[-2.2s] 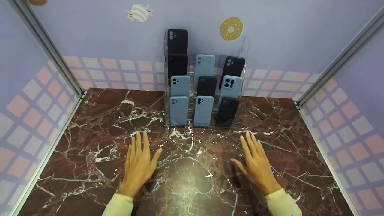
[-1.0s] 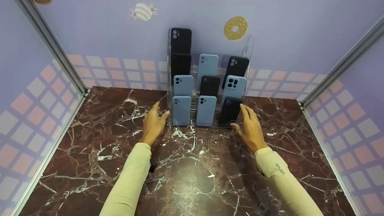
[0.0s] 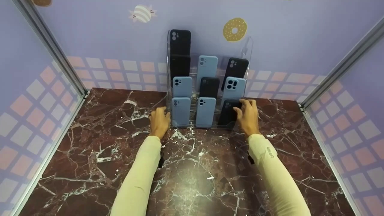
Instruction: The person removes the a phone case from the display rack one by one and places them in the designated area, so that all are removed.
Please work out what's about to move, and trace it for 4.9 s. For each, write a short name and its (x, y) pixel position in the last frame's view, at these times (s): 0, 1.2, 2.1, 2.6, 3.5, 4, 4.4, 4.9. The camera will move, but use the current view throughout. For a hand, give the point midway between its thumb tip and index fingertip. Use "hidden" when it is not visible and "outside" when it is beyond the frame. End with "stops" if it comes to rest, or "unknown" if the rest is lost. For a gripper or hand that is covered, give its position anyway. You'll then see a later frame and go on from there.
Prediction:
black phone case: (229, 113) (229, 110) (216, 128) (201, 147) (189, 153) stops
right hand: (235, 101) (237, 98) (222, 114) (205, 128) (194, 133) (193, 134) (193, 135) (199, 125)

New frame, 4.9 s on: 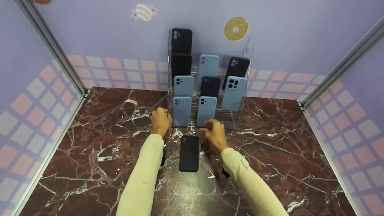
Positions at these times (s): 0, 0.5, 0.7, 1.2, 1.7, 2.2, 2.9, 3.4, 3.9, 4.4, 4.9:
light blue phone case: (206, 111) (206, 111) (206, 111) (205, 112) (206, 113) (206, 108) (213, 119) (216, 141) (213, 152) (210, 154) (209, 154)
right hand: (200, 124) (212, 105) (213, 100) (212, 98) (212, 99) (214, 97) (219, 105) (219, 123) (216, 131) (213, 133) (211, 134)

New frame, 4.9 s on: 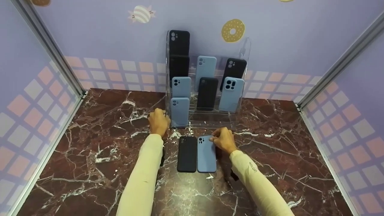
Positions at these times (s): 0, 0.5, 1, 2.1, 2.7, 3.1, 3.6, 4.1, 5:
light blue phone case: (180, 112) (180, 112) (180, 112) (180, 112) (179, 113) (178, 114) (178, 108) (193, 114) (222, 137)
right hand: (209, 134) (209, 135) (207, 130) (185, 106) (183, 99) (183, 101) (184, 96) (200, 102) (228, 120)

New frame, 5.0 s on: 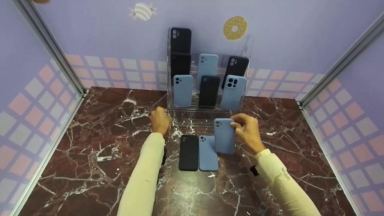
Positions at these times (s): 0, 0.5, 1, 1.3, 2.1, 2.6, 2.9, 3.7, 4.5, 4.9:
black phone case: (189, 152) (189, 152) (189, 152) (189, 152) (188, 153) (182, 152) stops
light blue phone case: (208, 153) (208, 153) (208, 153) (208, 153) (206, 153) (200, 153) stops
light blue phone case: (224, 136) (229, 144) (230, 150) (229, 153) (225, 154) (219, 153) stops
right hand: (230, 119) (234, 126) (234, 130) (232, 133) (229, 135) (222, 135) (221, 136) (232, 115) (242, 79) (242, 79)

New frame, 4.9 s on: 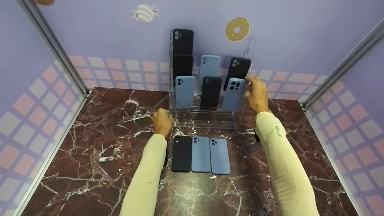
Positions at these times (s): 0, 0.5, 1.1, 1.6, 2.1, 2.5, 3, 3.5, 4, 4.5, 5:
blue phone case with large camera cutout: (235, 94) (235, 96) (238, 93) (242, 88) (246, 94) (246, 113) (245, 138) (244, 151) (241, 156) stops
right hand: (245, 81) (246, 81) (251, 81) (258, 77) (264, 82) (261, 98) (253, 119) (249, 130) (244, 134) (241, 136) (241, 136)

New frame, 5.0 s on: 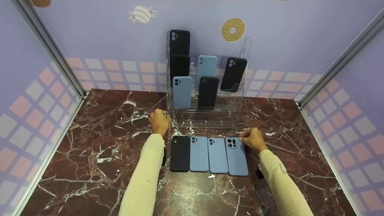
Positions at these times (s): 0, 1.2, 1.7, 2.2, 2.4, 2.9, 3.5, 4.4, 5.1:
black phone case: (208, 92) (208, 92) (208, 92) (208, 92) (207, 93) (208, 94) (209, 95) (216, 91) (237, 116)
right hand: (238, 136) (220, 101) (217, 85) (214, 80) (214, 80) (214, 81) (218, 83) (229, 79) (246, 100)

